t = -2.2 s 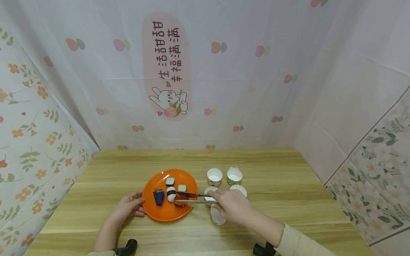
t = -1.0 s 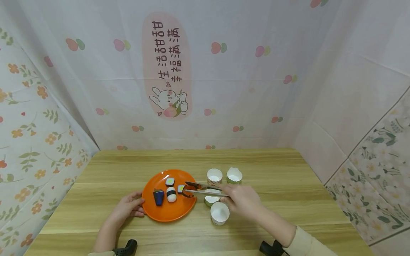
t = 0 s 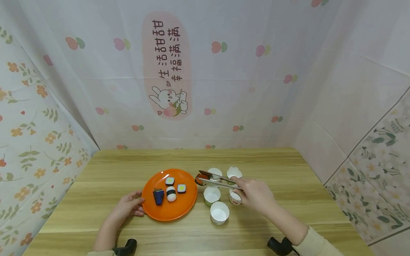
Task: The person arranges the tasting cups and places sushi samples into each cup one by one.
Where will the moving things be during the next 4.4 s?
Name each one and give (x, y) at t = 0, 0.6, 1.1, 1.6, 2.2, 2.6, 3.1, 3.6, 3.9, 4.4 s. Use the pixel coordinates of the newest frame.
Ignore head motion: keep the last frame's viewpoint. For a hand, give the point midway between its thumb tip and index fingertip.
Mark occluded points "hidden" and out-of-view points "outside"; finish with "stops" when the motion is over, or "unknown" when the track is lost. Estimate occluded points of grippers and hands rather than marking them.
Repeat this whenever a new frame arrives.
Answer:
metal tongs: (218, 181) (225, 177) (229, 176) (230, 176) (229, 176) (229, 176) (229, 175) (226, 178) (223, 179) (217, 183)
red roe-topped sushi: (201, 180) (208, 175) (213, 173) (215, 173) (214, 173) stops
right hand: (235, 186) (241, 183) (244, 181) (245, 181) (243, 181) (243, 181) (242, 181) (238, 183) (235, 184) (229, 186)

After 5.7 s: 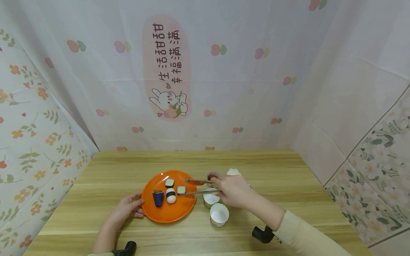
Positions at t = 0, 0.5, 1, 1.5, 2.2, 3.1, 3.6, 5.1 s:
metal tongs: (202, 187) (200, 188) (198, 187) (197, 187) (195, 187) (195, 187) (196, 187) (210, 182)
square maki with yellow center: (181, 190) (181, 190) (181, 190) (181, 190) (182, 190) (181, 189) (183, 189) (192, 182)
right hand: (216, 190) (212, 189) (210, 189) (209, 189) (207, 190) (207, 190) (209, 190) (219, 184)

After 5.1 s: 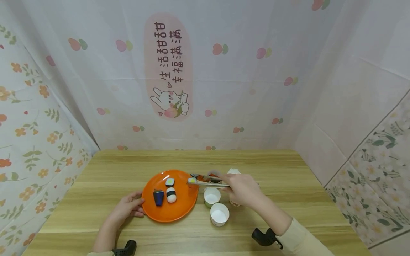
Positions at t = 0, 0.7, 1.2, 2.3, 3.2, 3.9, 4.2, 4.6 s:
metal tongs: (210, 181) (222, 179) (233, 177) (249, 178) (252, 178) (252, 178) (249, 178) (245, 177)
square maki with yellow center: (192, 181) (203, 177) (213, 174) (231, 172) (234, 174) (232, 180) stops
right hand: (220, 184) (234, 184) (245, 182) (263, 183) (266, 185) (266, 184) (264, 183) (259, 183)

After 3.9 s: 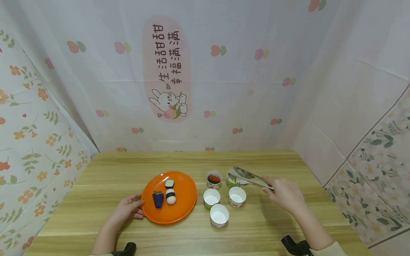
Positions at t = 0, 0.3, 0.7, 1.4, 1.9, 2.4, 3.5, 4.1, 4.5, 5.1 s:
metal tongs: (251, 178) (249, 178) (245, 178) (232, 179) (224, 182) (217, 184) (198, 191) (191, 193) stops
right hand: (265, 185) (263, 184) (258, 184) (246, 185) (238, 187) (231, 187) (212, 193) (205, 193) (202, 194) (199, 194)

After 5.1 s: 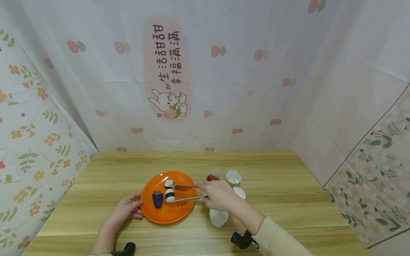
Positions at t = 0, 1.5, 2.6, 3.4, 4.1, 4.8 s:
metal tongs: (189, 193) (187, 194) (189, 195) (192, 194) (200, 193) (212, 192)
white nigiri with seaweed band: (170, 196) (170, 194) (171, 195) (173, 194) (181, 192) (192, 190)
right hand: (198, 194) (197, 196) (199, 196) (204, 196) (212, 195) (224, 196)

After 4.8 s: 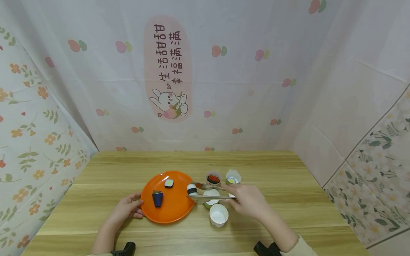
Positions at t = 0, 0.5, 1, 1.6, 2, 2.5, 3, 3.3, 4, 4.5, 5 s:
metal tongs: (212, 192) (222, 192) (229, 193) (233, 195) (233, 195) (232, 194) (229, 192) (224, 189) (214, 184) (206, 182) (199, 182)
white nigiri with seaweed band: (192, 190) (201, 189) (207, 190) (211, 192) stops
right hand: (224, 196) (235, 195) (241, 197) (245, 198) (245, 198) (245, 197) (241, 196) (238, 193) (229, 188) (220, 185) (212, 185)

